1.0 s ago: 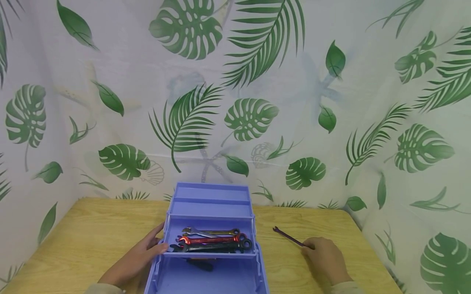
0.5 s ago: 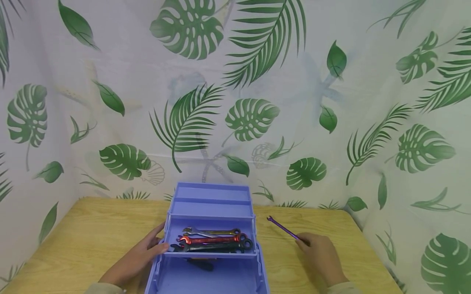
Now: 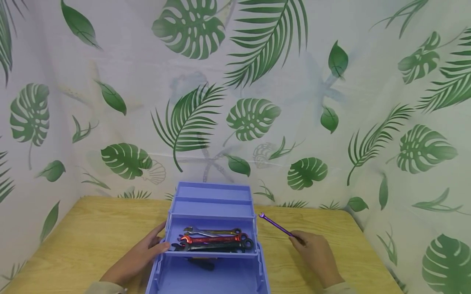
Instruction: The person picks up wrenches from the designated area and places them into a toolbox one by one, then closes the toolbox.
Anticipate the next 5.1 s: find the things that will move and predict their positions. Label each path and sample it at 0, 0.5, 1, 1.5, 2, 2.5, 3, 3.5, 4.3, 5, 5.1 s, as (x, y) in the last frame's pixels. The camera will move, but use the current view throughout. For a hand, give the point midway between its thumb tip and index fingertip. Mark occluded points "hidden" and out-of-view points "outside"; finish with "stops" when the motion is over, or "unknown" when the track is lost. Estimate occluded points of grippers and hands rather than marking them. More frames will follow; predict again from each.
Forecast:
purple wrench: (282, 229) (284, 226) (283, 221) (276, 224) (269, 230) (265, 235) (258, 238) (242, 236) (215, 236) stops
right hand: (292, 229) (294, 226) (295, 222) (289, 224) (282, 229) (277, 231) (273, 233) (259, 230) (237, 227) (264, 217) (266, 218)

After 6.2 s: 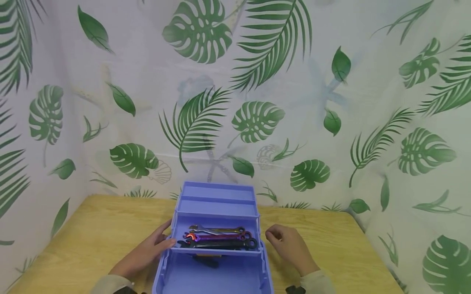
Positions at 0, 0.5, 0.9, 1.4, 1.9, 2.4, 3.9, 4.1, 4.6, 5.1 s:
purple toolbox with white lid: (216, 246) (216, 246) (216, 246) (217, 245) (221, 243) (222, 239) (228, 243) (231, 236) (233, 222) (234, 217)
left hand: (186, 221) (186, 216) (188, 216) (189, 215) (194, 211) (196, 202) (196, 225) (200, 220) (207, 211) (208, 208)
right hand: (270, 226) (265, 219) (262, 220) (262, 219) (266, 215) (271, 209) (274, 231) (275, 227) (275, 215) (275, 210)

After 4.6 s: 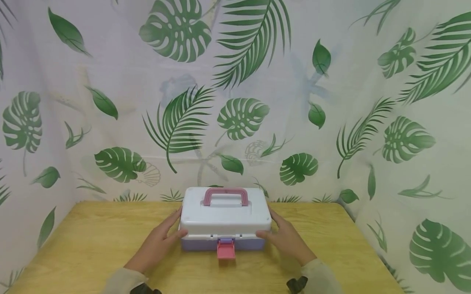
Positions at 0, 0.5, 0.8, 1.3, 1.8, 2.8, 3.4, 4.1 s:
left hand: (197, 211) (198, 207) (202, 210) (214, 217) (213, 214) (216, 217) (218, 215) (204, 206)
right hand: (266, 211) (266, 206) (263, 218) (239, 244) (238, 222) (233, 228) (233, 227) unknown

